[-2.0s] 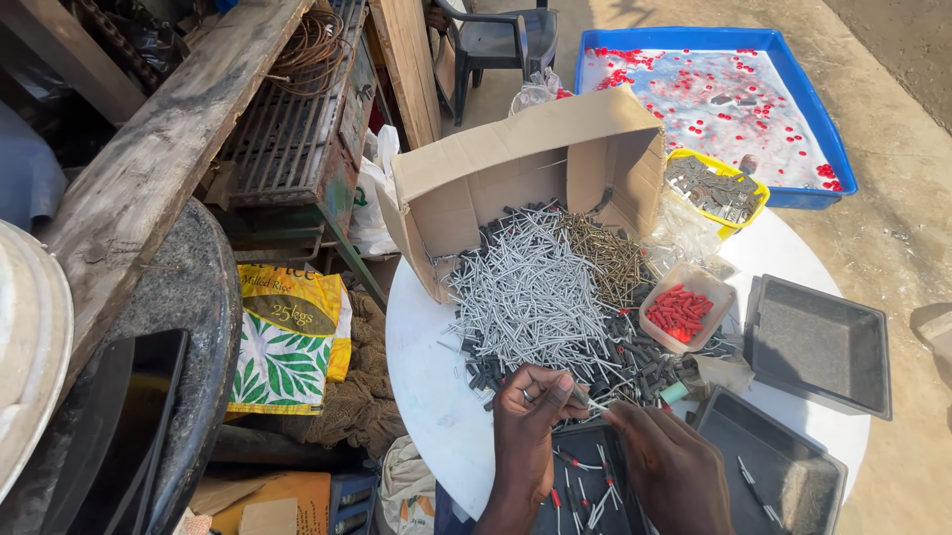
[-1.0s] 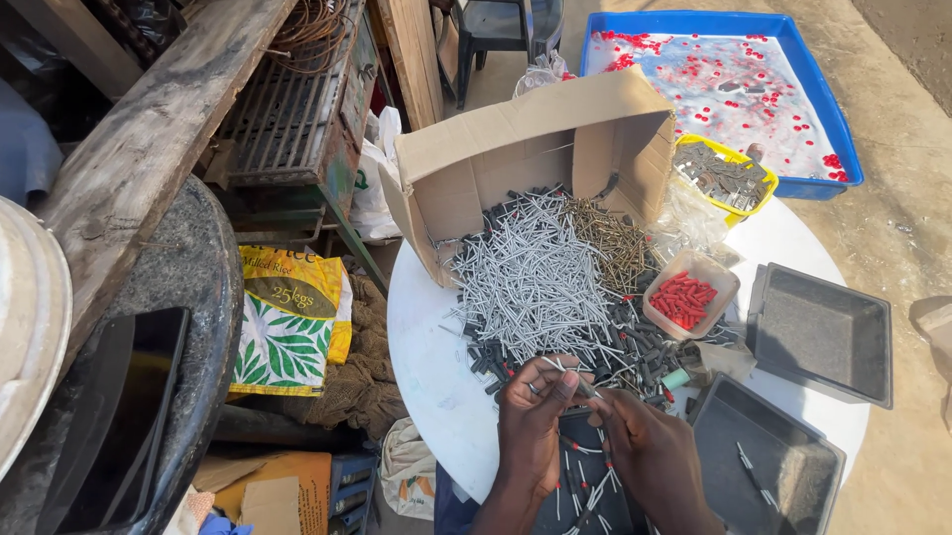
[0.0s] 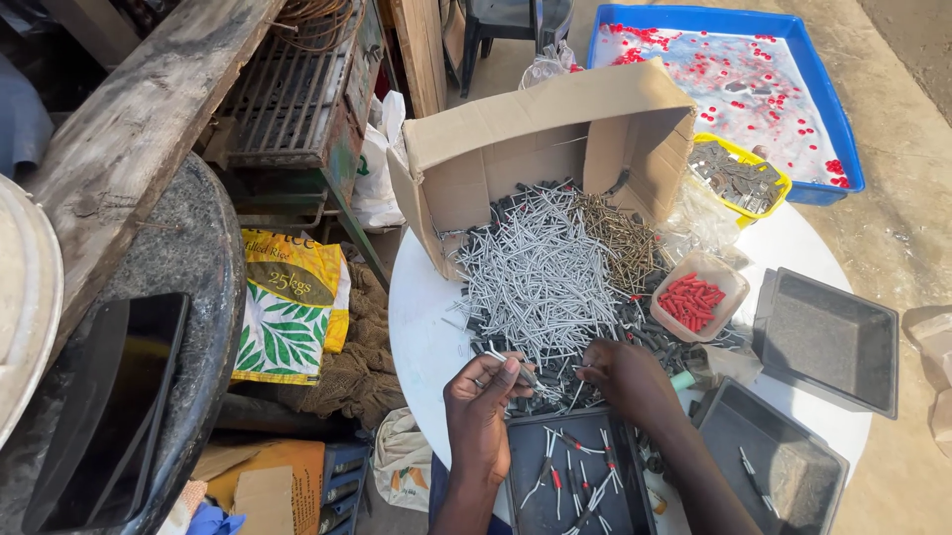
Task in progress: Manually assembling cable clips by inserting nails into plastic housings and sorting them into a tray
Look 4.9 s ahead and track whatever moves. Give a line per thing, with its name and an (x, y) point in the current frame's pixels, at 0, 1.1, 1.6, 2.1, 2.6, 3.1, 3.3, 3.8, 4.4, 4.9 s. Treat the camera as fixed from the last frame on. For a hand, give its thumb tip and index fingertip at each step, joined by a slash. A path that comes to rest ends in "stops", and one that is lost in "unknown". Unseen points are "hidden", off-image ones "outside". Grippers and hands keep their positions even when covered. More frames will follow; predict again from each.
grey plastic clip housing with nails: (524, 373) (585, 385) (588, 390) (598, 389) (597, 393) (574, 402) (563, 401) (522, 391) (530, 371) (545, 372)
left hand: (515, 363)/(517, 368) (570, 376)/(573, 378) (568, 375)/(577, 377) (564, 368)/(566, 339) (563, 375)/(574, 363) (542, 389)/(544, 356) (542, 390)/(547, 373) (505, 381)/(517, 377) (514, 363)/(523, 359) (525, 363)/(537, 360)
right hand: (579, 374)/(592, 374) (630, 416)/(634, 413) (618, 416)/(614, 406) (615, 406)/(614, 393) (625, 419)/(618, 393) (611, 429)/(595, 398) (603, 423)/(584, 395) (584, 330)/(591, 316) (604, 321)/(606, 326) (636, 409)/(632, 405)

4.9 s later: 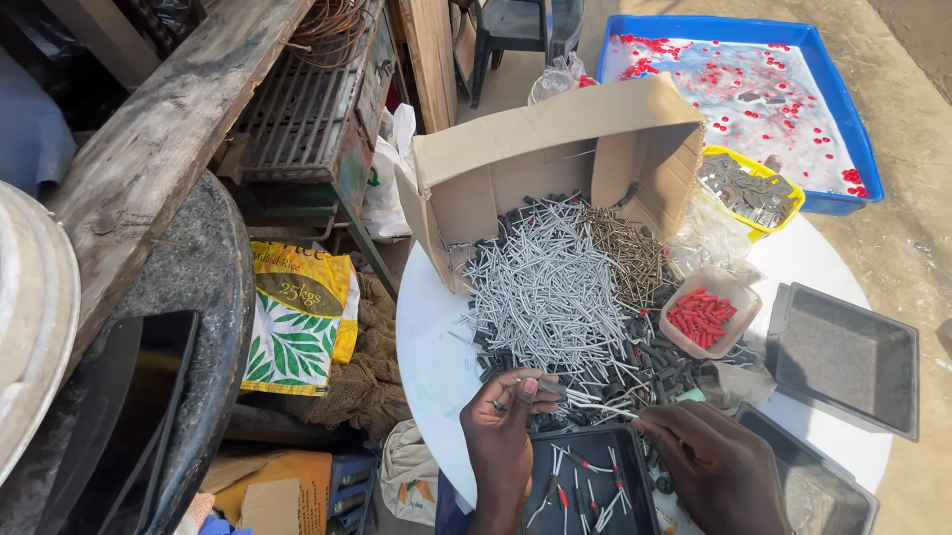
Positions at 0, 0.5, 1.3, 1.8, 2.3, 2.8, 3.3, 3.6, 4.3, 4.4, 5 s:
grey plastic clip housing with nails: (550, 388) (556, 394) (583, 409) (590, 425) (608, 436) (600, 455) (567, 478) (556, 484) hidden hidden hidden
silver nail: (617, 412) (604, 408) (601, 415) (606, 431) (623, 438) (614, 455) hidden hidden hidden hidden hidden
left hand: (530, 378)/(543, 375) (538, 385)/(547, 379) (557, 395)/(570, 394) (574, 416)/(580, 410) (589, 432)/(591, 419) (584, 456)/(583, 449) (563, 468)/(567, 479) (540, 422)/(540, 411) (539, 352)/(491, 321) (542, 351)/(492, 321) (550, 355)/(502, 317)
right hand: (643, 427)/(639, 423) (640, 425)/(638, 424) (610, 443)/(609, 413) (608, 454)/(610, 427) (640, 446)/(634, 434) (633, 460)/(620, 454) (663, 471)/(661, 441) (728, 460)/(719, 451) (609, 224)/(630, 206) (589, 228)/(614, 206) (562, 280)/(576, 223)

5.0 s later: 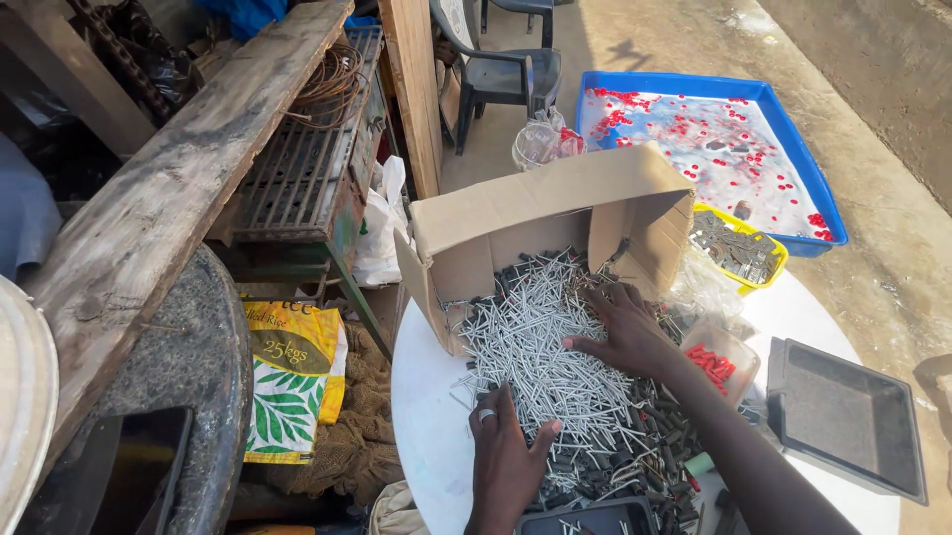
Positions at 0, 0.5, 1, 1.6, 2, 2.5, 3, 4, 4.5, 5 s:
heap of silver nails: (544, 346) (544, 355) (544, 355) (543, 360) (541, 360) (538, 375) (541, 390) (540, 400) (519, 399) (519, 399)
left hand: (553, 422)/(502, 381) (557, 420)/(500, 382) (571, 422)/(498, 380) (565, 428)/(498, 379) (565, 423)/(500, 377) (567, 422)/(495, 378) (557, 430)/(493, 380) (522, 437)/(492, 394) (534, 431)/(512, 391) (581, 412)/(583, 396)
right hand: (563, 344)/(573, 285) (521, 272)/(537, 256) (507, 259)/(534, 266) (510, 276)/(527, 274) (507, 279)/(520, 283) (536, 319)/(523, 308) (604, 351)/(584, 341) (618, 412)/(610, 376) (648, 371)/(629, 344) (583, 417)/(571, 388)

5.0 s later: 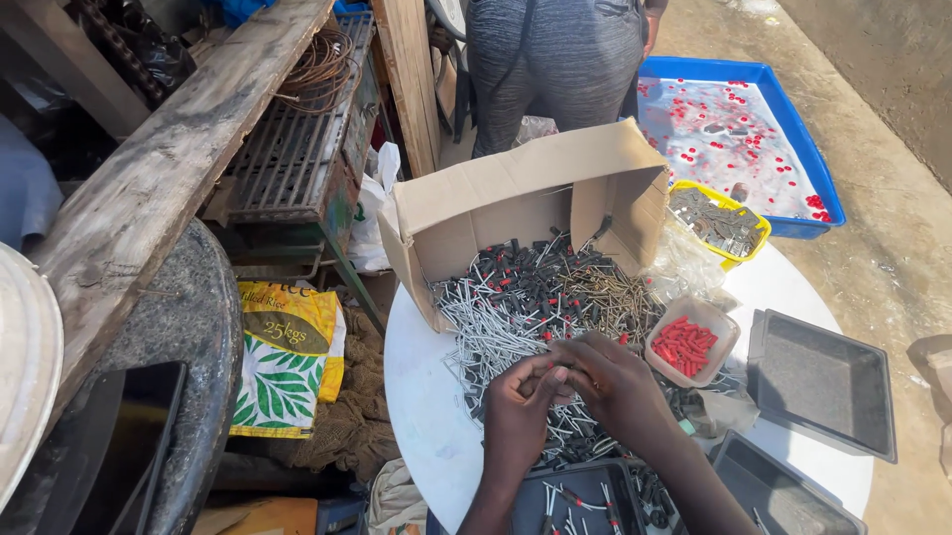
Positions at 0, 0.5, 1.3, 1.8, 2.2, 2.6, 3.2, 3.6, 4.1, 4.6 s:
grey plastic clip housing with nails: (553, 366) (497, 396) (514, 391) (543, 410) (546, 425) (526, 447) (502, 435) (518, 429) (533, 433) (535, 442)
silver nail: hidden hidden (580, 376) (561, 434) (559, 435) (537, 454) (529, 447) (543, 442) (554, 450) (557, 461)
silver nail: hidden hidden hidden hidden hidden hidden hidden (564, 429) (562, 449) (564, 458)
left hand: (563, 369)/(566, 356) (484, 389)/(499, 380) (502, 388)/(510, 372) (533, 405)/(537, 387) (535, 417)/(540, 402) (518, 437)/(517, 436) (490, 427)/(492, 430) (508, 424)/(509, 423) (518, 424)/(523, 431) (521, 429)/(526, 433)
right hand: (563, 373)/(553, 347) (541, 355)/(545, 343) (583, 390)/(578, 375) (581, 460)/(569, 443) (571, 448)/(579, 431) (545, 460)/(553, 466) (565, 359)/(570, 358) (585, 452)/(576, 436) (587, 472)/(579, 463) (584, 476)/(587, 479)

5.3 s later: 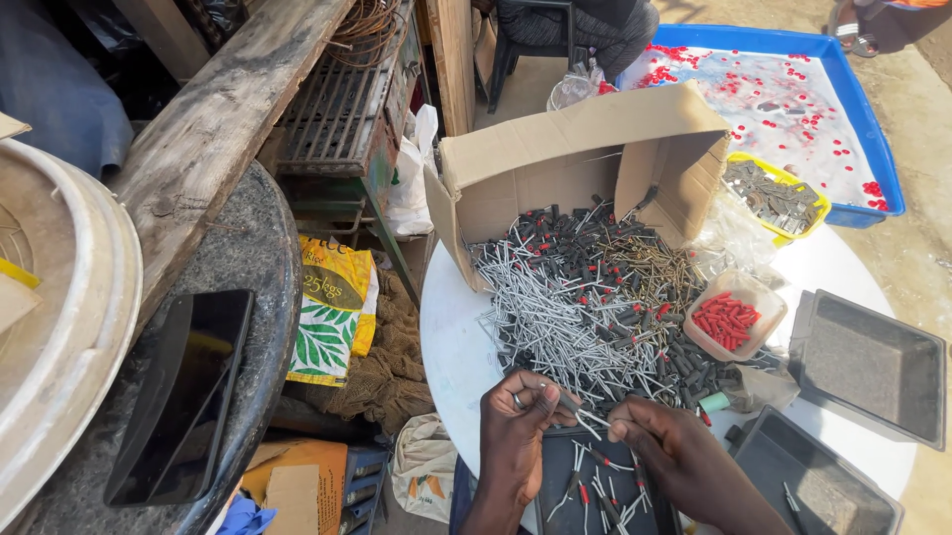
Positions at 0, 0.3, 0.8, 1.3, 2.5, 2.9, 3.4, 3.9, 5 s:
grey plastic clip housing with nails: (567, 401) (566, 398) (570, 408) (571, 412) (584, 417) (588, 427) (585, 431) (590, 441) hidden
left hand: (558, 386)/(558, 393) (556, 383)/(553, 391) (561, 389)/(560, 398) (561, 392)/(559, 401) (577, 399)/(573, 407) (582, 406)/(574, 413) (577, 410)/(572, 416) (582, 418)/(576, 427) (559, 401)/(559, 401)
right hand: (612, 422)/(623, 449) (628, 445)/(611, 439) (621, 451)/(608, 433) (611, 453)/(604, 437) (642, 457)/(624, 453) (616, 437)/(627, 473) (607, 433)/(621, 470) (608, 443)/(622, 480) (603, 348)/(611, 308)

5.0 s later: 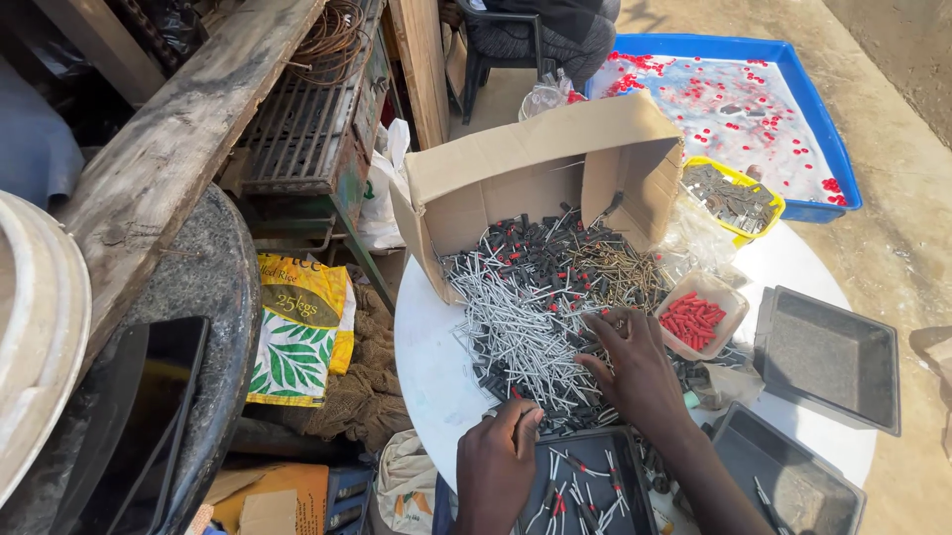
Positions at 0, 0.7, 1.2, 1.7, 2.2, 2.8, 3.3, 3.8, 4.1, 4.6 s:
dark plastic clip housing with nail: hidden hidden hidden hidden (556, 389) (562, 403) (560, 420) (490, 416) (495, 407) (545, 406)
silver nail: hidden hidden hidden hidden (590, 406) (594, 422) (576, 432) (516, 426) (520, 416) (568, 417)
left hand: (538, 414)/(538, 414) (546, 370)/(548, 356) (509, 379)/(522, 383) (500, 379)/(513, 383) (540, 376)/(547, 377) (552, 385)/(560, 386) (555, 407)/(548, 389) (474, 404)/(483, 412) (478, 397)/(491, 404) (532, 393)/(537, 395)
right hand: (579, 357)/(585, 317) (609, 330)/(600, 307) (559, 351)/(558, 345) (560, 327)/(554, 324) (625, 426)/(620, 425) (628, 444)/(620, 455) (589, 447)/(580, 446) (539, 346)/(546, 345) (554, 331)/(560, 326) (618, 453)/(617, 443)

